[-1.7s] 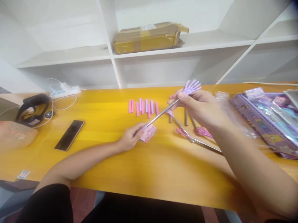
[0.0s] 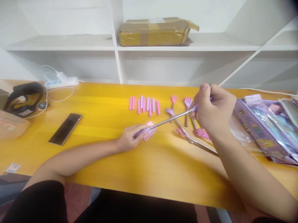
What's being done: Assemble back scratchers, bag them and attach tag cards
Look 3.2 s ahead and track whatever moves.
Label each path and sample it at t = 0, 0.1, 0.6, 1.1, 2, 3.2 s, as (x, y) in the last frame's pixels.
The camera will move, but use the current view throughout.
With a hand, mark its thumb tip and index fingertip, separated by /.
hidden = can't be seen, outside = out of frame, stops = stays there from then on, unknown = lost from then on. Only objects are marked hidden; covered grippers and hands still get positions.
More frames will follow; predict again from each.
purple telescopic back scratcher: (171, 119) (171, 119) (170, 119) (169, 119) (156, 126) (157, 107)
left hand: (146, 133)/(150, 127) (146, 133)/(149, 127) (147, 135)/(149, 130) (146, 133)/(148, 129) (148, 133)/(151, 128) (147, 109)/(143, 109)
right hand: (201, 84)/(200, 103) (201, 84)/(199, 104) (193, 88)/(194, 105) (188, 88)/(192, 106) (165, 106)/(168, 119) (169, 105)/(168, 108)

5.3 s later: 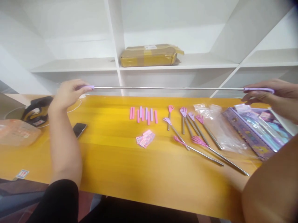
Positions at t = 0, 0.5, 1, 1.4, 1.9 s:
purple telescopic back scratcher: (168, 89) (174, 83) (168, 86) (154, 107) (154, 108)
left hand: (94, 85)/(92, 89) (97, 86)/(93, 88) (120, 95)/(119, 91) (143, 107)/(140, 105) (144, 108)/(140, 106)

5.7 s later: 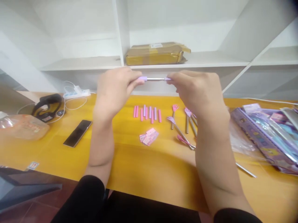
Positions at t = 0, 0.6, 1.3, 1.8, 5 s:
purple telescopic back scratcher: (156, 79) (159, 80) (164, 78) (163, 77) (173, 72)
left hand: (150, 77)/(144, 82) (148, 79)/(147, 83) (151, 79)/(156, 78) (151, 76)/(152, 76) (157, 65)/(156, 71)
right hand: (178, 77)/(168, 80) (179, 82)/(171, 84) (185, 77)/(175, 80) (184, 78)/(174, 80) (227, 56)/(196, 66)

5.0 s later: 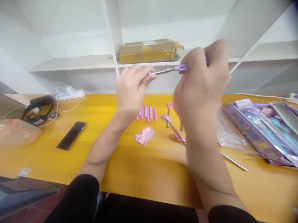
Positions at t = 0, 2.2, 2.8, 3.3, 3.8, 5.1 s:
purple telescopic back scratcher: (164, 71) (150, 87) (164, 90) (156, 81) (186, 64) (200, 91)
clear plastic bag: (226, 130) (216, 119) (163, 68) (171, 105) hidden (137, 71)
left hand: (146, 64)/(147, 71) (145, 105)/(145, 99) (177, 117)/(169, 106) (171, 93)/(168, 96) unknown
right hand: (215, 54)/(187, 65) (220, 105)/(237, 110) (177, 83)/(173, 72) (163, 76)/(162, 76) (184, 60)/(176, 68) (192, 95)/(188, 106)

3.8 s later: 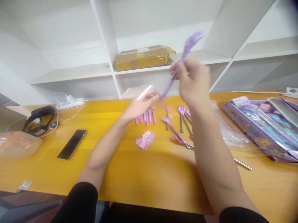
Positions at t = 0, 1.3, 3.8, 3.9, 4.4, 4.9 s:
purple telescopic back scratcher: (177, 69) (190, 96) hidden (156, 87) (143, 92) (135, 88)
clear plastic bag: hidden (124, 87) (124, 90) (122, 90) (108, 92) (105, 88)
right hand: (175, 66)/(169, 73) (182, 100)/(182, 110) unknown

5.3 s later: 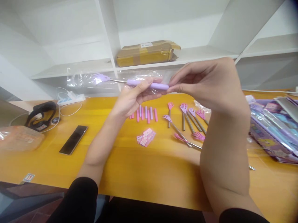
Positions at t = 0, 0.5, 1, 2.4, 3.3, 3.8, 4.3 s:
purple telescopic back scratcher: (130, 82) (127, 80) (119, 80) (146, 73) (149, 60) (152, 62) (153, 60)
clear plastic bag: (119, 79) (119, 78) (117, 78) (145, 72) (148, 58) (150, 58) (153, 57)
left hand: (153, 76)/(154, 80) (152, 74)/(154, 81) (160, 82)/(159, 90) (156, 79)/(155, 86) (165, 95)/(163, 83) (166, 95)/(162, 91) (166, 97)/(158, 99)
right hand: (164, 89)/(170, 88) (160, 88)/(165, 80) (150, 92)/(161, 82) (151, 99)/(157, 99) (155, 93)/(163, 94) (158, 94)/(167, 95) (157, 96)/(164, 97)

